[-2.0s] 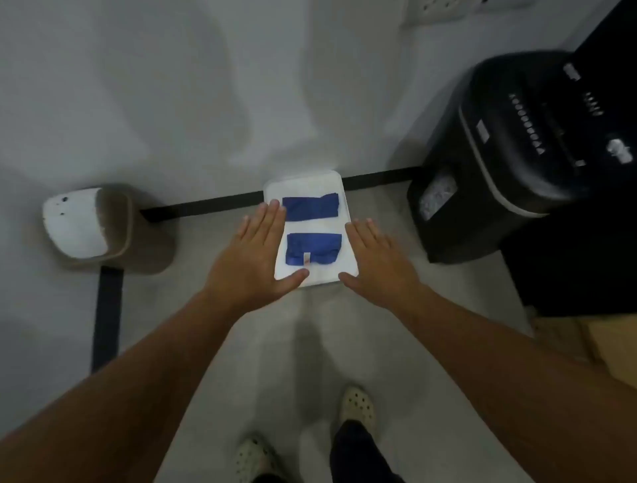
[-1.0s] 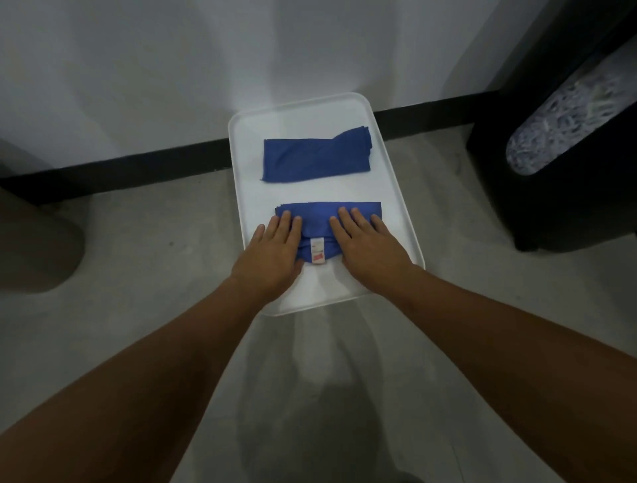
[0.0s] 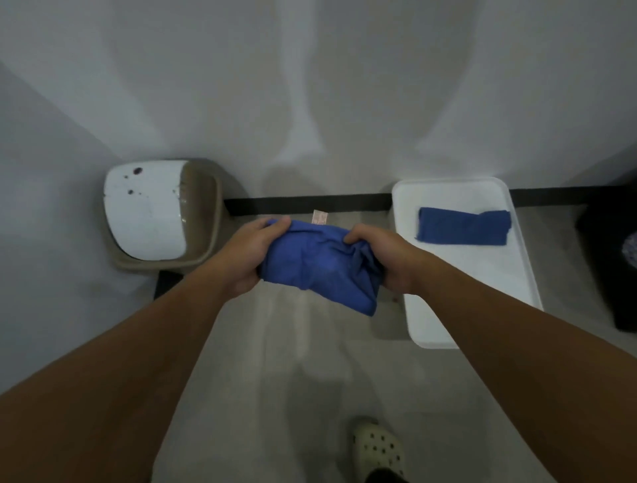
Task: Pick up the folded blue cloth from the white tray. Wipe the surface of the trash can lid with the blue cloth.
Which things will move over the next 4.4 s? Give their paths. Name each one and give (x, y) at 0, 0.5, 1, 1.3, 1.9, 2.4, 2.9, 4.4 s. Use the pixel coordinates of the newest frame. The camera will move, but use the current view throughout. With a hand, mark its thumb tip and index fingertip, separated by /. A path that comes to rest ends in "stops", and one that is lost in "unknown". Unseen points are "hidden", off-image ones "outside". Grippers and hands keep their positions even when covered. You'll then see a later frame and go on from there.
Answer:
blue cloth with white tag: (322, 263) (200, 229) (157, 215) (97, 165) (146, 174) (173, 217) (155, 252) (182, 242)
brown trash can with white swing lid: (161, 217) (161, 217) (161, 217) (161, 217) (218, 227) (239, 246) (246, 240) (252, 236)
left hand: (292, 217)/(302, 229) (187, 209)/(208, 201) (147, 181)/(148, 167) (92, 161)/(70, 134) (121, 203)/(116, 178) (149, 222)/(143, 194) (147, 222)/(147, 202) (147, 198)/(161, 191)
right hand: (343, 243)/(345, 252) (221, 182)/(205, 214) (167, 207)/(163, 200) (120, 154)/(94, 136) (163, 186)/(139, 156) (194, 237)/(169, 207) (202, 238)/(169, 221) (214, 214)/(180, 210)

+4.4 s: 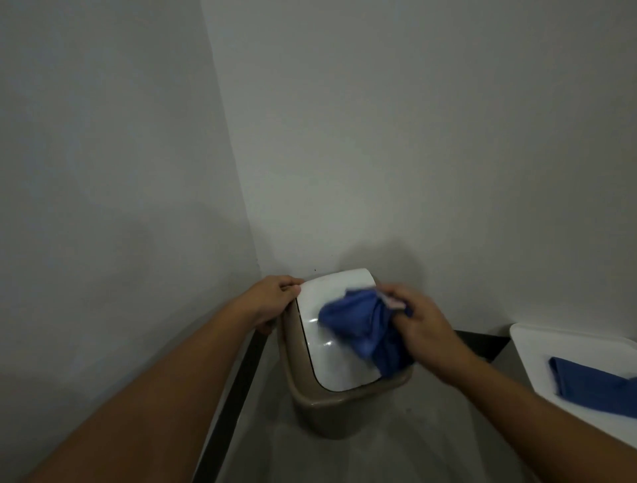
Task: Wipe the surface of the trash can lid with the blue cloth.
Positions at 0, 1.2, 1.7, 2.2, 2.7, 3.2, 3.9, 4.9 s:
blue cloth with white tag: (368, 325) (309, 277) (308, 312) (342, 370) (374, 357) (330, 375) (331, 349) (431, 272)
brown trash can with white swing lid: (338, 357) (337, 360) (352, 346) (342, 350) (345, 353) (341, 343) (344, 338) (346, 354)
left hand: (300, 283)/(306, 280) (298, 289)/(301, 313) (298, 314)/(299, 318) (301, 291)/(295, 312) (303, 291)/(299, 312) (298, 286)/(297, 308) (302, 293)/(298, 310) (319, 292)/(309, 276)
right hand: (383, 307)/(362, 293) (311, 274)/(315, 272) (306, 342)/(300, 302) (365, 371)/(346, 357) (362, 381)/(361, 380) (328, 363)/(314, 363) (335, 336)/(330, 325) (457, 283)/(452, 256)

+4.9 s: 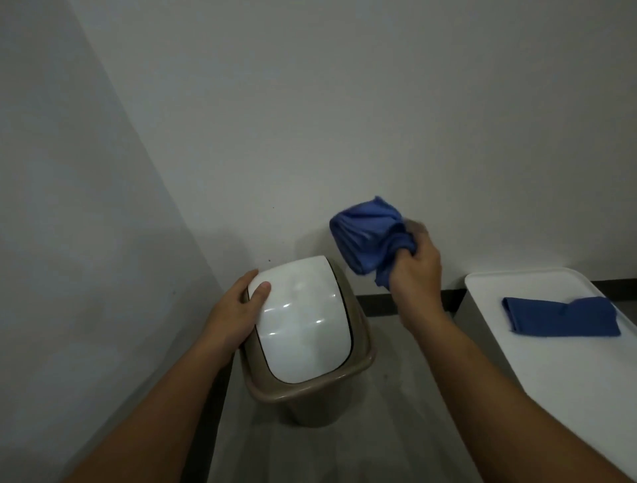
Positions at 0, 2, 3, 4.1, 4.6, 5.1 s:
blue cloth with white tag: (371, 239) (249, 370) (307, 283) (438, 287) (428, 316) (525, 340)
brown trash can with white swing lid: (307, 339) (319, 337) (336, 336) (345, 320) stops
left hand: (267, 282)/(257, 267) (279, 282)/(268, 286) (272, 291)/(278, 288) (291, 286)/(287, 289) (299, 286)/(308, 297) (416, 268)/(406, 233)
right hand: (398, 245)/(387, 219) (253, 368)/(254, 361) (310, 312)/(297, 279) (447, 265)/(433, 263) (430, 296)/(420, 293) (503, 309)/(484, 309)

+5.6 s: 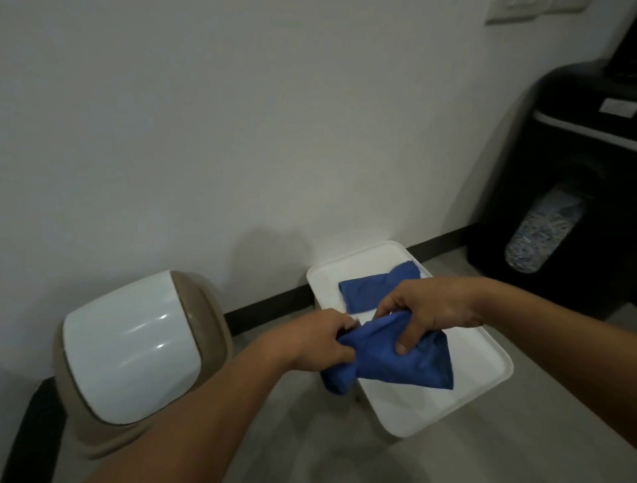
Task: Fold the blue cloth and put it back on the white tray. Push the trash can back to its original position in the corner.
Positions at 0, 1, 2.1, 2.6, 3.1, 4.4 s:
blue cloth with white tag: (388, 355) (415, 338) (382, 343) stops
brown trash can with white swing lid: (139, 359) (139, 359) (139, 359) (140, 367) outside outside
left hand: (351, 353)/(350, 352) (405, 398)/(406, 380) (105, 336)/(107, 314) (49, 365)/(18, 340) outside outside
right hand: (393, 352)/(379, 339) (453, 371)/(437, 350) (170, 327)/(174, 288) (121, 359)/(133, 284) outside/(10, 326) outside

